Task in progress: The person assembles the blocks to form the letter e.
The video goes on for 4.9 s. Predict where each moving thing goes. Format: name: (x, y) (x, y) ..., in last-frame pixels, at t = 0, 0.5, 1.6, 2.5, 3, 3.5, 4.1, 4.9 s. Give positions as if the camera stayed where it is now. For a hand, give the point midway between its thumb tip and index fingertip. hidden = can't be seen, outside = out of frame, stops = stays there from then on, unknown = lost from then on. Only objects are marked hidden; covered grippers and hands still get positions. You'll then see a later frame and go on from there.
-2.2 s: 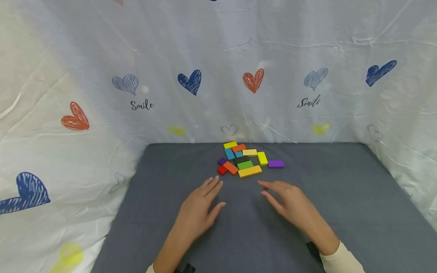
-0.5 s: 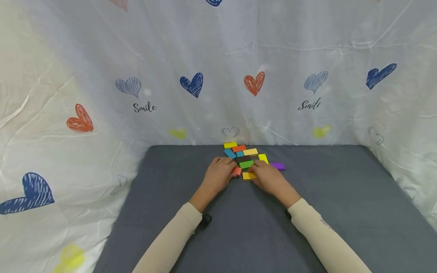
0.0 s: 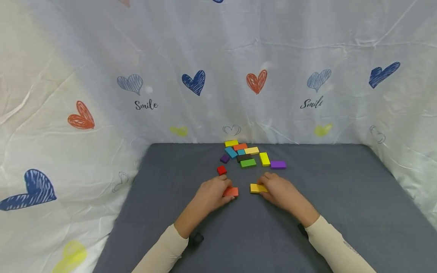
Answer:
orange-red rectangular block: (231, 192) (233, 207) (243, 200) (245, 201) (242, 199) stops
long golden yellow block: (259, 188) (266, 201) stops
left hand: (232, 193) (233, 209) (242, 203) (244, 202) (254, 215) (260, 215) stops
right hand: (258, 190) (265, 204) (259, 203) (258, 204) (258, 204) (258, 204) (259, 203) (282, 164)

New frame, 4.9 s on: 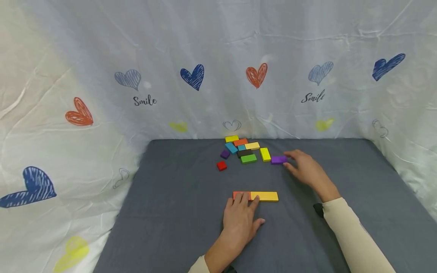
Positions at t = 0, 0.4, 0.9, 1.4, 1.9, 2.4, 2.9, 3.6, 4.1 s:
purple rectangular block: (279, 160) (278, 160) (279, 161) (279, 171) (275, 178) (273, 181) stops
right hand: (283, 160) (278, 159) (278, 162) (278, 174) (273, 181) (273, 182) (273, 183) (273, 183) (274, 179)

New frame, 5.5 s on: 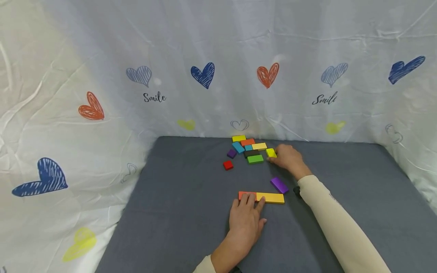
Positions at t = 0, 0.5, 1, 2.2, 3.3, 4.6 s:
bright yellow rectangular block: (271, 153) (276, 154) (274, 160) (262, 176) stops
right hand: (271, 160) (277, 159) (275, 162) (262, 178) (264, 179) (262, 172)

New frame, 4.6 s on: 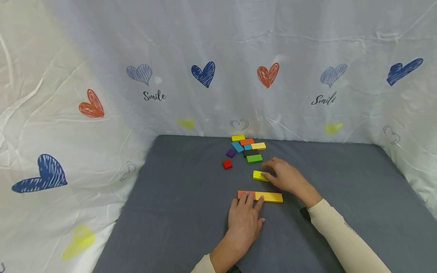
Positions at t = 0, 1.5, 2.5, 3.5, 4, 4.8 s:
green rectangular block: (254, 159) (253, 159) (257, 160) (243, 173) stops
right hand: (261, 171) (255, 160) (259, 162) (244, 175) stops

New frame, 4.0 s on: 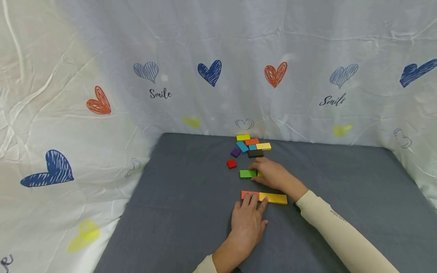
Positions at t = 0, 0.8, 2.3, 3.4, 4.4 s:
pale yellow rectangular block: (264, 146) (264, 146) (264, 146) (266, 147) (266, 156)
right hand: (249, 175) (250, 177) (268, 151) (266, 148) (268, 156)

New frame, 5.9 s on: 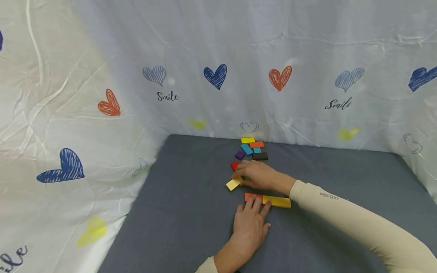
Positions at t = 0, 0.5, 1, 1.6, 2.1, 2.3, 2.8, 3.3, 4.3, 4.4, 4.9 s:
left hand: (272, 215) (271, 215) (271, 215) (272, 215) (271, 214) (271, 214) (271, 214) (271, 214) (272, 210) (272, 205) (241, 168)
right hand: (234, 183) (235, 183) (235, 182) (236, 182) (242, 176) (249, 173) (267, 174) (285, 191) (294, 209) stops

